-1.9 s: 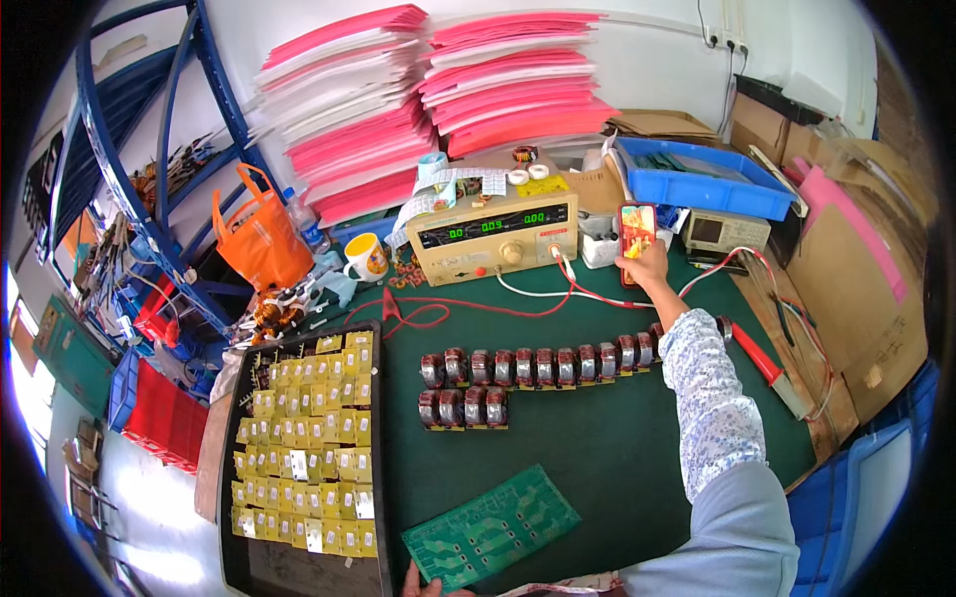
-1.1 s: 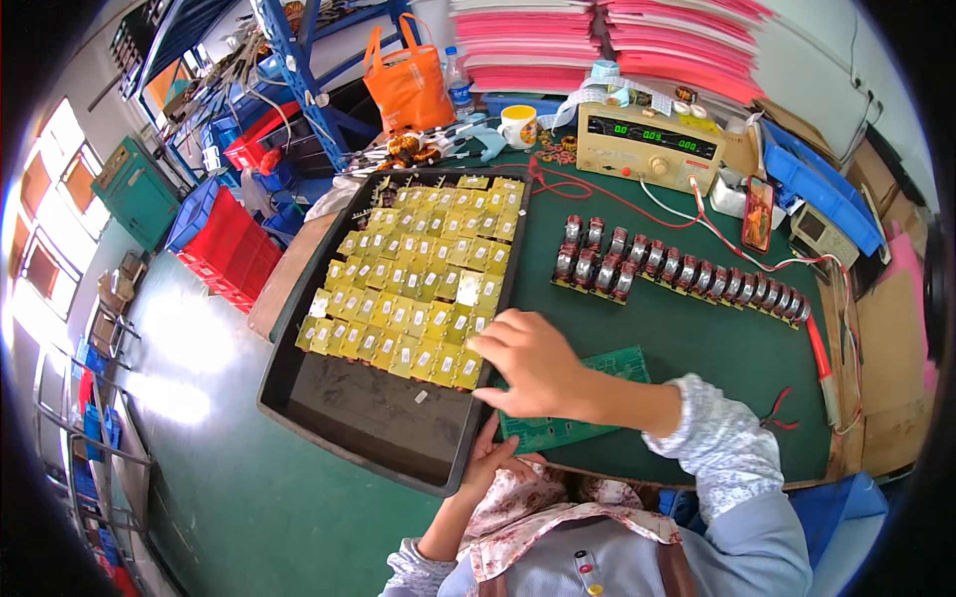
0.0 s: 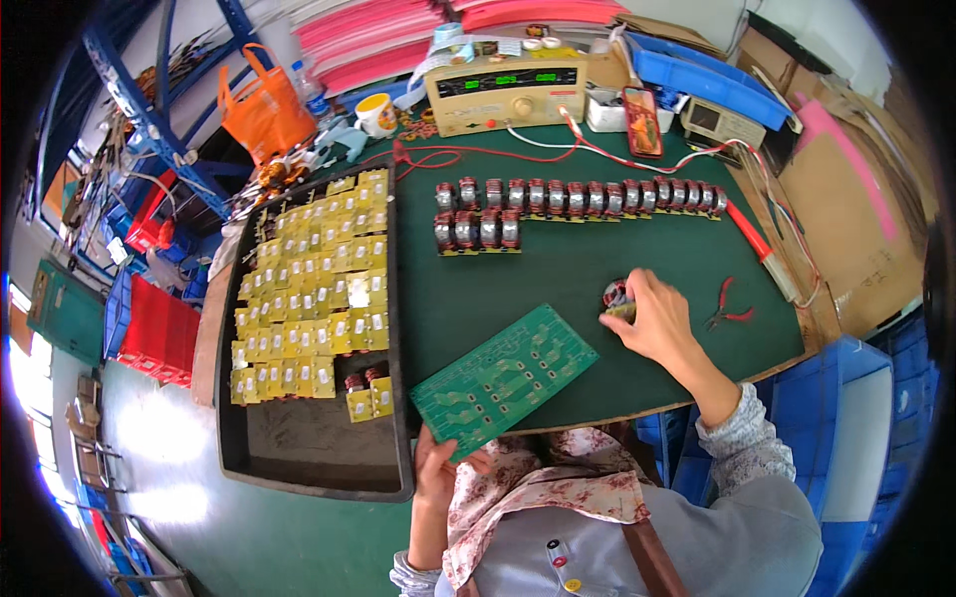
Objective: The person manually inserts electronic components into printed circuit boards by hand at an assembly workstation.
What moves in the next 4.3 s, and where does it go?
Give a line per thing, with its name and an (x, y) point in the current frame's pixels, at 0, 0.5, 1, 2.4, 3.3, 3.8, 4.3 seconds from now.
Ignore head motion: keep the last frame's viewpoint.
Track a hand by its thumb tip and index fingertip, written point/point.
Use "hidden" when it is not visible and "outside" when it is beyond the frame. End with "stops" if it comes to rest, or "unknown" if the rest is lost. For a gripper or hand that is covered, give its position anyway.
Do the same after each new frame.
green printed circuit board: (505, 381) (500, 394) (496, 399) (515, 381) (519, 378) (511, 390) (503, 391)
toroidal coil on yellow base: (617, 298) (623, 331) (560, 358) (534, 234) (528, 227) stops
toroidal coil on yellow base: (358, 401) (358, 401) (358, 401) (358, 401) (349, 365) (455, 365) (572, 345)
left hand: (450, 437)/(455, 411) (454, 436)/(466, 425) (468, 439)/(477, 429) (473, 424)/(481, 417) (483, 425)/(489, 415) (473, 432)/(490, 429) (476, 426)/(496, 423)
right hand: (613, 311)/(639, 290) (611, 344)/(616, 320) (550, 341)/(544, 343) (529, 253)/(542, 214) (351, 411)/(357, 382) (453, 387)/(451, 353) (561, 332)/(560, 329)

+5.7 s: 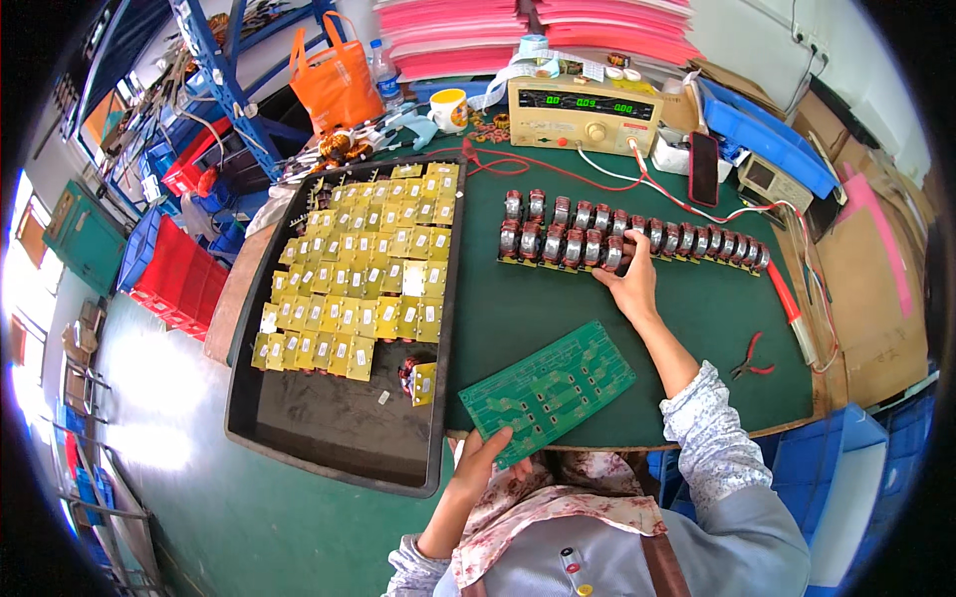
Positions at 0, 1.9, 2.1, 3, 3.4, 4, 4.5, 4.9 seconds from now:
green printed circuit board: (547, 393) (530, 403) (527, 403) (545, 392) (533, 393) (541, 391) (548, 392) (555, 403)
red-handled pliers: (750, 361) (750, 361) (750, 361) (750, 361) (747, 361) (778, 361) stops
toroidal coil on yellow base: (420, 382) (586, 382) (580, 384) (636, 263) stops
toroidal coil on yellow base: (360, 358) (360, 358) (360, 358) (360, 358) (360, 358) (360, 358) (433, 389) (678, 366)
left hand: (503, 426)/(521, 431) (497, 436)/(516, 438) (498, 436)/(519, 439) (498, 428)/(511, 429) (486, 429)/(494, 423) (499, 426)/(513, 432) (503, 430)/(515, 433) (507, 436)/(521, 438)
right hand: (596, 273)/(627, 231) (571, 376)/(576, 372) (570, 400)/(569, 367) (615, 283)/(647, 246) (736, 370)/(754, 362) (456, 385)/(434, 370) (444, 403)/(447, 374) (673, 373)/(688, 361)

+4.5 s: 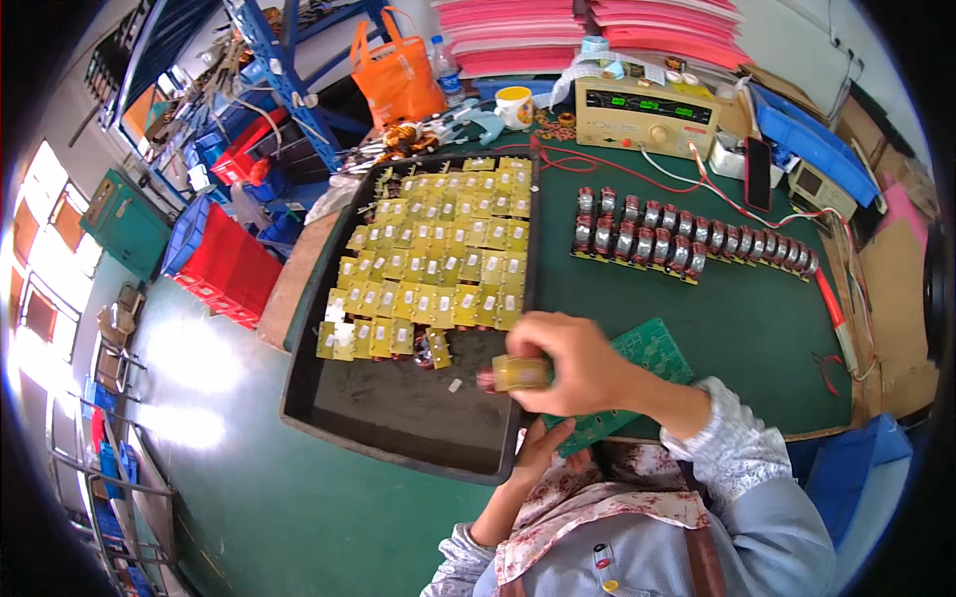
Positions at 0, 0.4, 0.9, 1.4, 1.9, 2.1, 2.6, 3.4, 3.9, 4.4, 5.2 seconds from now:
green printed circuit board: (615, 384) (621, 395) (630, 398) (625, 403) (625, 403) (623, 396) (631, 385) (626, 388) (622, 392) stops
toroidal coil on yellow base: (517, 373) (736, 365) (721, 379) (689, 384) (680, 391) (680, 389) (712, 268) stops
toroidal coil on yellow base: (433, 348) (433, 348) (433, 348) (433, 348) (433, 348) (433, 348) (433, 348) (406, 336) (677, 348) (738, 355) (682, 373)
left hand: (571, 420)/(580, 424) (576, 425)/(586, 429) (584, 425)/(594, 426) (591, 427)/(601, 426) (596, 428)/(608, 431) (592, 421)/(605, 423) (584, 409)/(595, 412) (585, 411)/(594, 415) (580, 416)/(592, 420) stops
right hand: (525, 387)/(531, 358) (731, 371)/(746, 360) (713, 381)/(723, 361) (681, 371)/(678, 370) (670, 420)/(671, 372) (666, 421)/(673, 367) (696, 285)/(715, 247) (431, 363)/(421, 360) (678, 363)/(688, 343) (735, 349)/(744, 337) (672, 366)/(671, 361)

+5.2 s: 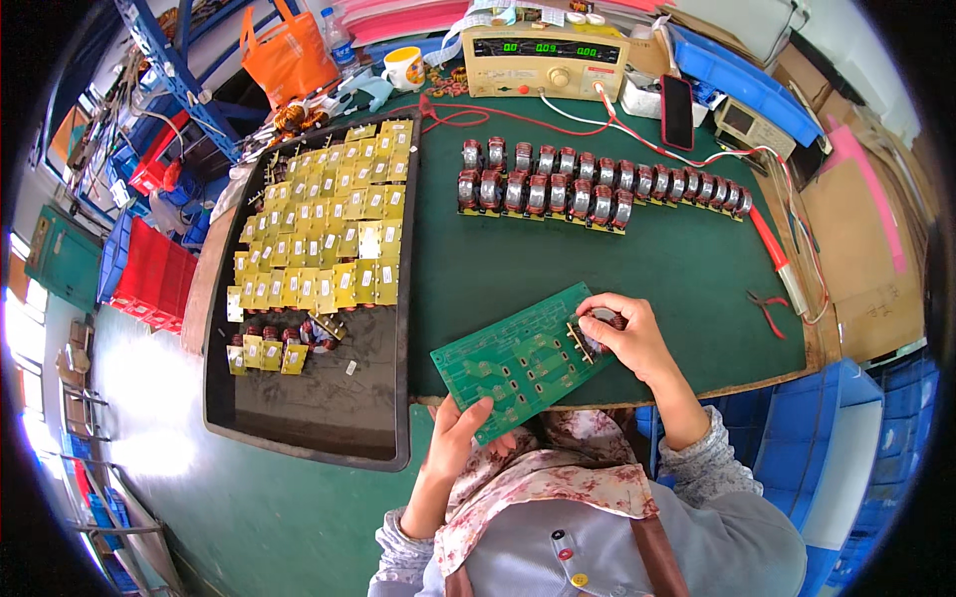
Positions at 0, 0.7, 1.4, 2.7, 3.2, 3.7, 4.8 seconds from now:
green printed circuit board: (518, 361) (521, 348) (525, 355) (544, 359) (521, 335) hidden hidden
toroidal coil on yellow base: (595, 330) (620, 298) (639, 215) stops
toroidal coil on yellow base: (323, 331) (323, 331) (323, 331) (619, 336) (600, 324) hidden hidden
left hand: (482, 397)/(497, 392) (472, 386)/(491, 386) (480, 388)/(494, 389) (503, 390)/(519, 391) (481, 370)/(472, 345) (484, 350)/(487, 338) (505, 364)/(503, 380)
right hand: (580, 324)/(580, 318) (597, 326)/(608, 274) (516, 282)/(501, 242) (614, 319)/(608, 319) (570, 330)/(580, 320) (553, 333)/(565, 312) (567, 342)/(569, 310)

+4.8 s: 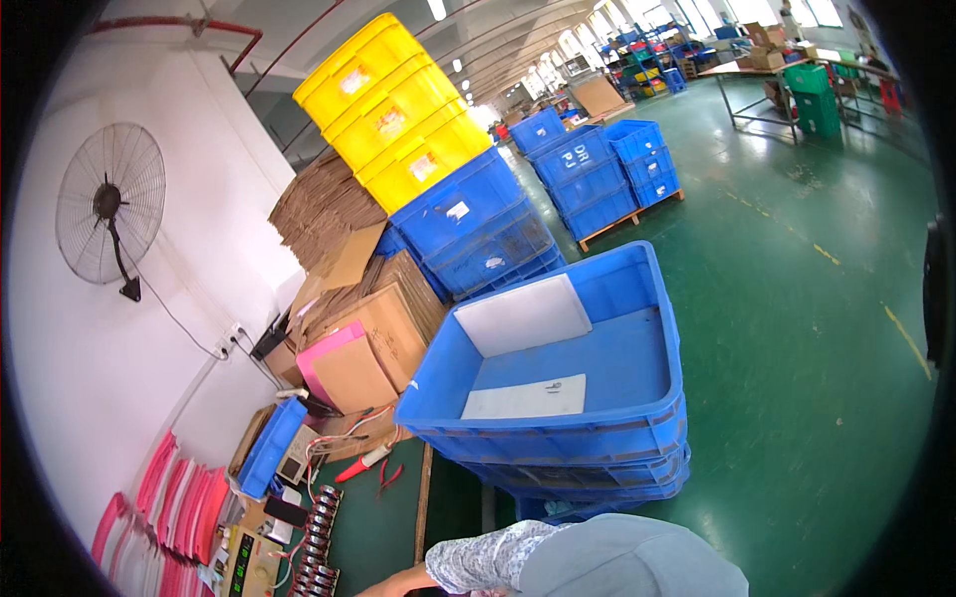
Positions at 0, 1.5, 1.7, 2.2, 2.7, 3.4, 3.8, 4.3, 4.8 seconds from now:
toroidal coil on yellow base: hidden hidden hidden hidden (365, 592) (368, 596) outside outside (339, 559)
right hand: outside (327, 593)/(298, 587) outside unknown

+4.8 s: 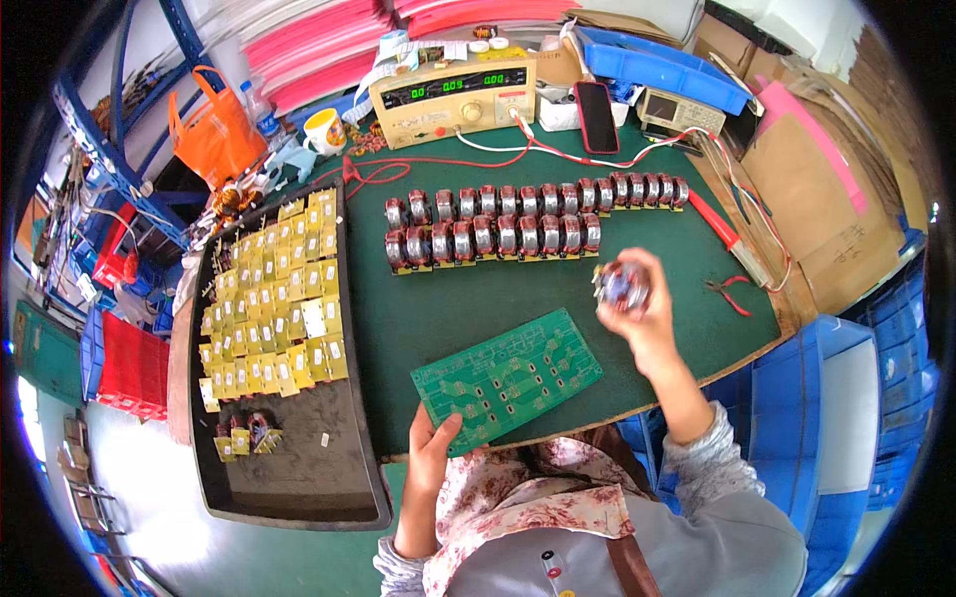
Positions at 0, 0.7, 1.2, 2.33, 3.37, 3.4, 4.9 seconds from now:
toroidal coil on yellow base: (620, 287) (611, 231) stops
toroidal coil on yellow base: (264, 433) (264, 433) (281, 430) (578, 357) (622, 308) (634, 285) (654, 245)
left hand: (456, 414)/(459, 392) (473, 401)/(473, 378) (459, 405)/(455, 382) (461, 412)/(466, 393) (453, 414)/(450, 387) (450, 416)/(443, 386) (578, 334)/(574, 301)
right hand: (596, 309)/(619, 257) (428, 374)/(396, 351) (300, 442)/(283, 420) (572, 338)/(565, 337) (597, 343)/(607, 288) (610, 313)/(629, 264) (468, 301)/(473, 296)

